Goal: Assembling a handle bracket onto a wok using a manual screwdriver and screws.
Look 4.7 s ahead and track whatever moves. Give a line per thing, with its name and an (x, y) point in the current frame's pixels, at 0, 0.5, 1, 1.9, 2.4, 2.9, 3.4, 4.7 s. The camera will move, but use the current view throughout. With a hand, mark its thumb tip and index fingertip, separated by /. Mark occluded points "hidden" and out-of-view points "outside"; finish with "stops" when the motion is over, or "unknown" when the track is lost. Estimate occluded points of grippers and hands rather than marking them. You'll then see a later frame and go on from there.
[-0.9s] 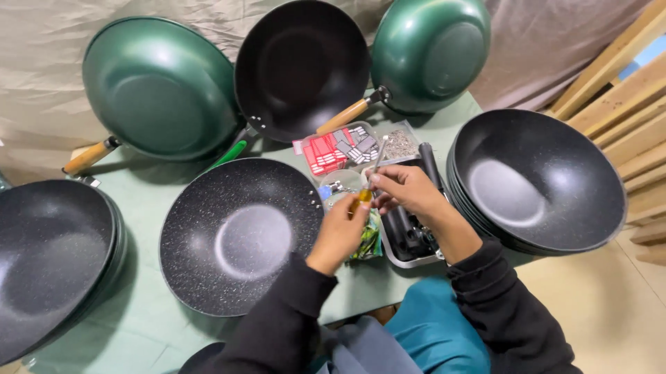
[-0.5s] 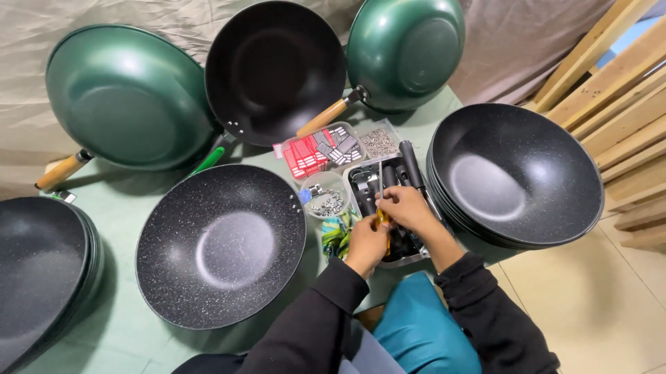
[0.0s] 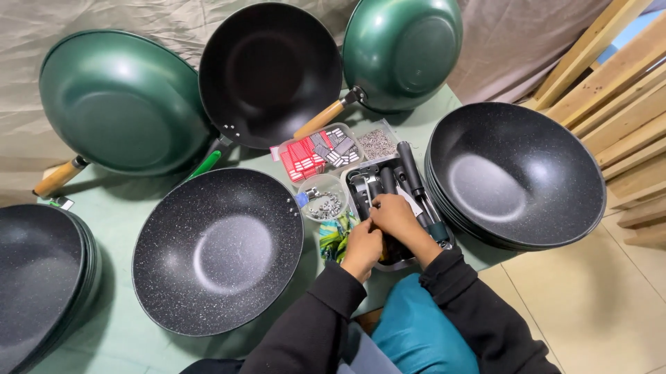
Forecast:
yellow-handled screwdriver: (373, 210) (355, 225) stops
black tubular wok handle: (389, 185) (389, 185) (389, 196) (272, 203) (275, 216) (280, 211) (294, 178) (328, 189)
left hand: (380, 229)/(373, 221) (363, 224)/(361, 215) (340, 232)/(342, 220) (272, 209)/(261, 191) (261, 194)/(246, 178) (263, 194)/(271, 188) (263, 195)/(263, 183) (305, 232)/(296, 201)
right hand: (371, 209)/(372, 205) (391, 195)/(394, 188) (379, 200)/(382, 175) (287, 195)/(261, 176) (273, 219)/(274, 202) (269, 190)/(266, 189) (288, 168)/(304, 145) (312, 208)/(312, 189)

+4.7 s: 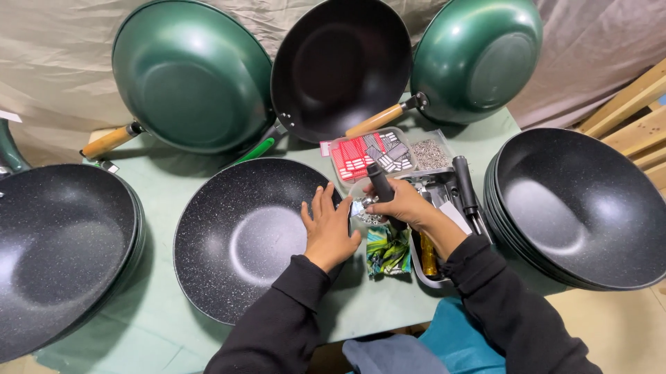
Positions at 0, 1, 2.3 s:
black tubular wok handle: (385, 193) (393, 180) (393, 182)
left hand: (355, 234)/(349, 201) (366, 213)/(359, 198) (361, 219)/(356, 205)
right hand: (366, 211)/(366, 191) (370, 184)/(376, 169) (379, 191)/(381, 173)

